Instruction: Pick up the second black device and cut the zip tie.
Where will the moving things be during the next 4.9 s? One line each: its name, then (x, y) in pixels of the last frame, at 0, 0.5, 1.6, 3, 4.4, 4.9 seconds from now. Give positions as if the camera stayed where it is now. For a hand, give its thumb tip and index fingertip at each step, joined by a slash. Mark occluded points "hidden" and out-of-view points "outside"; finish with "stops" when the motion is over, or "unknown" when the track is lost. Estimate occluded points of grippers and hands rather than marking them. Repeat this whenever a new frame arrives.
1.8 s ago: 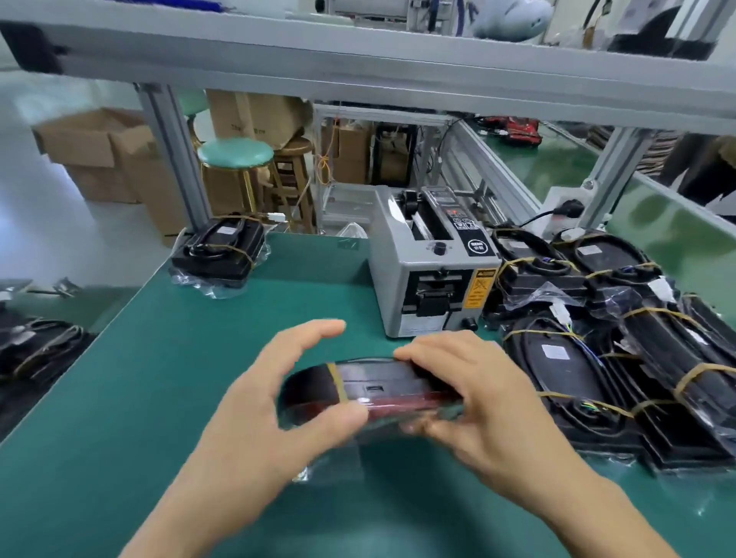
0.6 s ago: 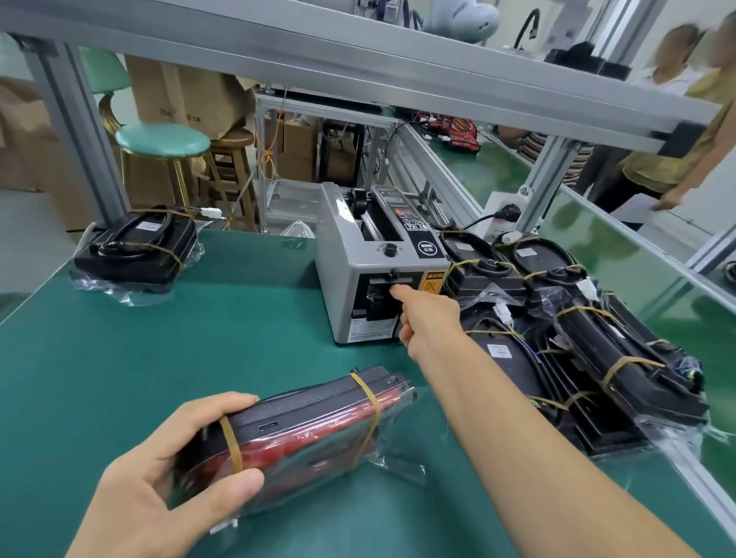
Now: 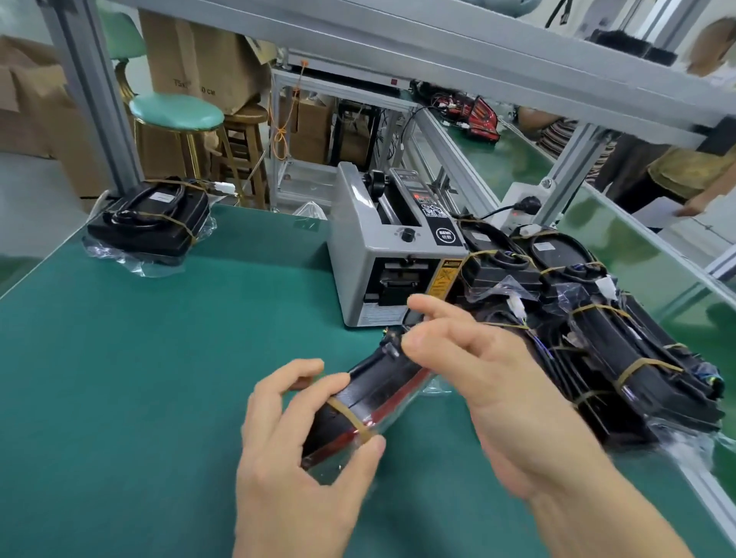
bagged black and red device: (362, 403) (372, 403) (365, 396) (348, 395) hidden hidden
left hand: (385, 443)/(367, 377) (387, 446)/(366, 383) (389, 445)/(388, 412) (283, 469)/(280, 408) unknown
right hand: (383, 353)/(395, 369) (389, 393)/(387, 406) (384, 402)/(377, 408) (400, 401)/(395, 345) (414, 274)/(415, 280) (409, 276)/(419, 283)

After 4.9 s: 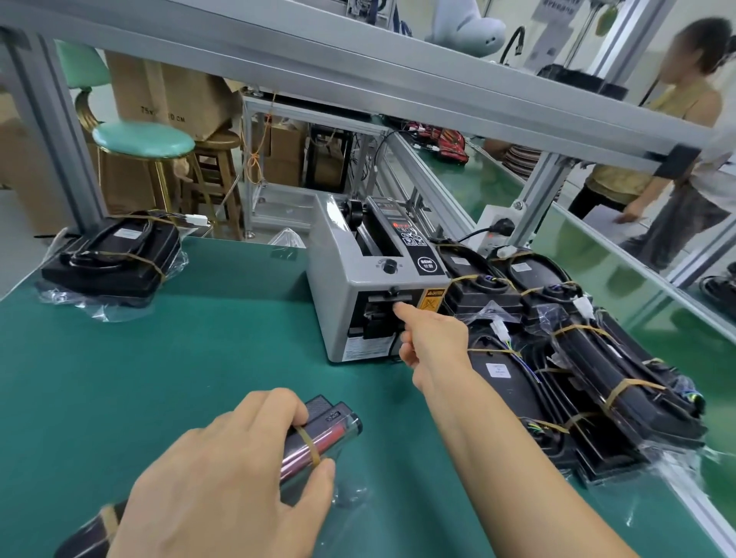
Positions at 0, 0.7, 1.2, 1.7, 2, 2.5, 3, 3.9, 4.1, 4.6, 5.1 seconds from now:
bagged black and red device: hidden (227, 506) (226, 537) (226, 539) (227, 538) (224, 535) (227, 526) (210, 469) (249, 480) (272, 494) (321, 449)
small piece of black tape: hidden (382, 391) (357, 445) (356, 446) (355, 445) hidden hidden hidden hidden hidden hidden
right hand: (393, 306)/(403, 314) (394, 387)/(375, 382) (362, 445)/(354, 457) (362, 443)/(359, 462) (359, 438)/(359, 456) (356, 451)/(362, 469) (346, 421)/(351, 421) (395, 404)/(380, 347) (412, 326)/(413, 329) (390, 305)/(398, 311) (426, 320)/(415, 319)

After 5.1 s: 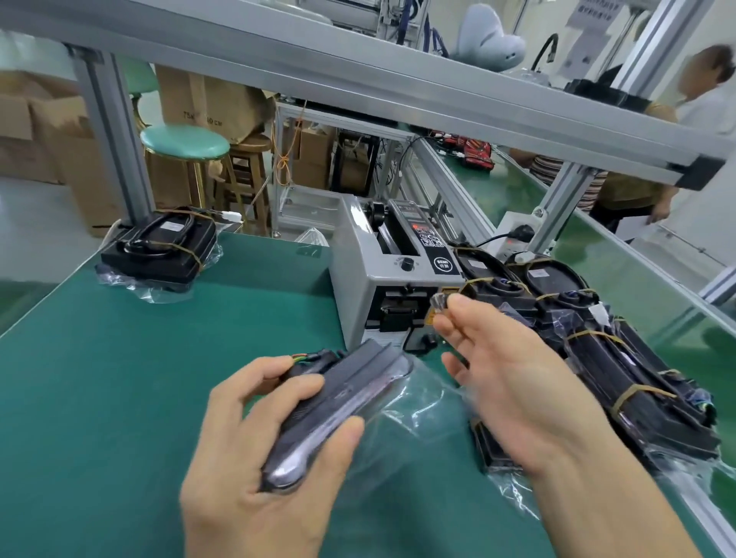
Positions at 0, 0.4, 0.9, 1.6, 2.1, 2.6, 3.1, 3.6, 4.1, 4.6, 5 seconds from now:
bagged black and red device: (336, 412) (350, 421) (362, 424) (370, 430) (369, 430) (371, 439) (297, 433) (314, 426) (306, 416) (305, 403) (305, 402)
small piece of black tape: (439, 301) (386, 391) (376, 407) hidden hidden hidden hidden hidden hidden hidden hidden
left hand: (358, 420)/(328, 381) (380, 421)/(349, 394) (394, 417)/(360, 403) (403, 421)/(387, 397) (394, 429)/(382, 417) (389, 439)/(375, 407) (282, 453)/(265, 393) (316, 437)/(279, 376) (279, 440)/(254, 369) (302, 457)/(259, 393) (312, 453)/(263, 398)
right hand: (433, 306)/(424, 307) (373, 387)/(382, 404) (376, 408)/(377, 417) (377, 413)/(392, 437) (396, 404)/(404, 366) (380, 389)/(384, 366) (328, 476)/(326, 381) (348, 473)/(339, 391) (308, 456)/(317, 374) (413, 305)/(413, 306) (403, 304)/(408, 308)

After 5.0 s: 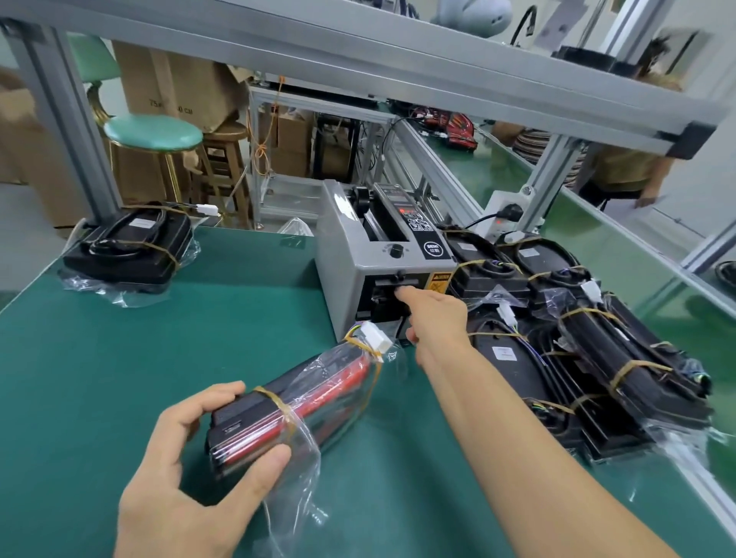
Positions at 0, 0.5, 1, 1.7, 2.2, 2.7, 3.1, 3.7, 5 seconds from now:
bagged black and red device: (297, 405) (299, 416) (282, 438) (276, 441) (279, 441) (281, 441) (289, 438) (283, 438) (293, 431)
small piece of black tape: hidden (297, 411) (278, 446) (265, 459) (268, 456) (270, 458) (276, 456) (270, 455) hidden
left hand: (308, 459)/(250, 404) (301, 476)/(260, 412) (307, 475)/(255, 439) (304, 469)/(242, 455) (312, 473)/(239, 450) (305, 465)/(250, 451) (306, 467)/(257, 444) (305, 465)/(251, 450) (300, 456)/(278, 449)
right hand: (395, 292)/(400, 297) (292, 410)/(305, 434) (267, 445)/(273, 452) (269, 444)/(264, 454) (264, 444)/(267, 449) (280, 448)/(275, 461) (285, 446)/(277, 455) (282, 444)/(273, 457) (283, 451)/(282, 457)

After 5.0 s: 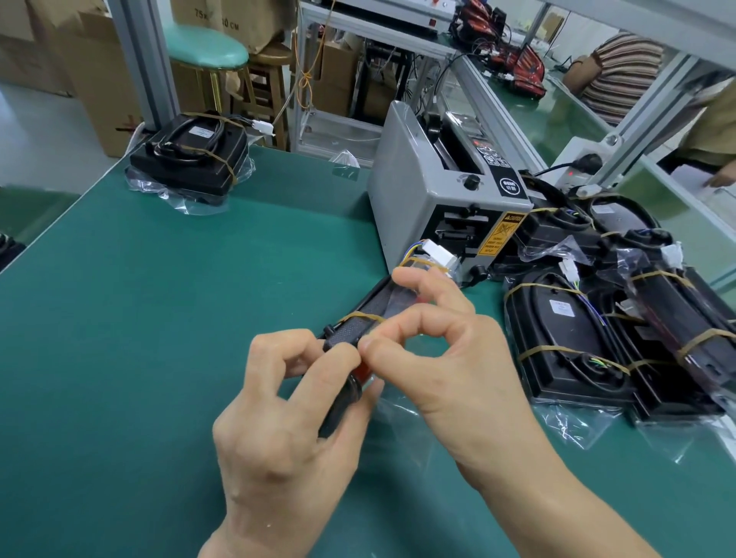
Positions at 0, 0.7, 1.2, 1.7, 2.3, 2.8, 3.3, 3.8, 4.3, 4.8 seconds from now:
bagged black and red device: (370, 336) (387, 340) (428, 378) (425, 384) (414, 361) (383, 387) (388, 355) (390, 337) (381, 337) (380, 342)
left hand: (372, 361)/(359, 348) (346, 374)/(328, 326) (505, 359)/(452, 298) (474, 325)/(467, 363) (489, 371)/(458, 321) (447, 343)/(416, 361) (443, 401)/(426, 343) (446, 353)/(409, 319) (439, 374)/(412, 333) (444, 360)/(406, 324)
right hand: (357, 354)/(363, 356) (421, 334)/(440, 243) (487, 349)/(461, 316) (465, 408)/(471, 345) (451, 382)/(466, 343) (486, 240)/(481, 237) (462, 226)/(468, 232) (472, 232)/(474, 232) (462, 228)/(471, 234) (481, 295)/(464, 297)

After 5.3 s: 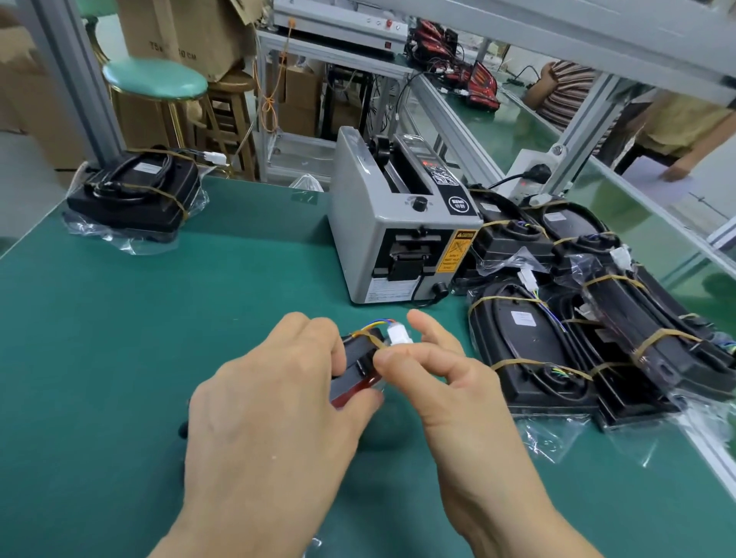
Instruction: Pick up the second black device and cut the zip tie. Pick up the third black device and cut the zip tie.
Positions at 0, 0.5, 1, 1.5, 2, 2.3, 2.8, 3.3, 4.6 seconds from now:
bagged black and red device: (311, 391) (312, 393) (308, 392) (319, 391) (335, 349) (355, 357) (320, 379) (206, 200) (299, 198)
left hand: (388, 400)/(331, 387) (385, 405)/(333, 386) (381, 392)/(350, 373) (371, 406)/(363, 382) (336, 413)/(316, 284) (306, 442)/(284, 313) (258, 351)/(278, 297) (206, 256)/(162, 184) (566, 343)/(573, 326)
right hand: (372, 363)/(358, 366) (371, 365)/(356, 370) (363, 366)/(354, 375) (370, 346)/(388, 324) (382, 433)/(395, 283) (378, 406)/(408, 287) (397, 249)/(335, 264) (237, 190)/(221, 214) (713, 300)/outside

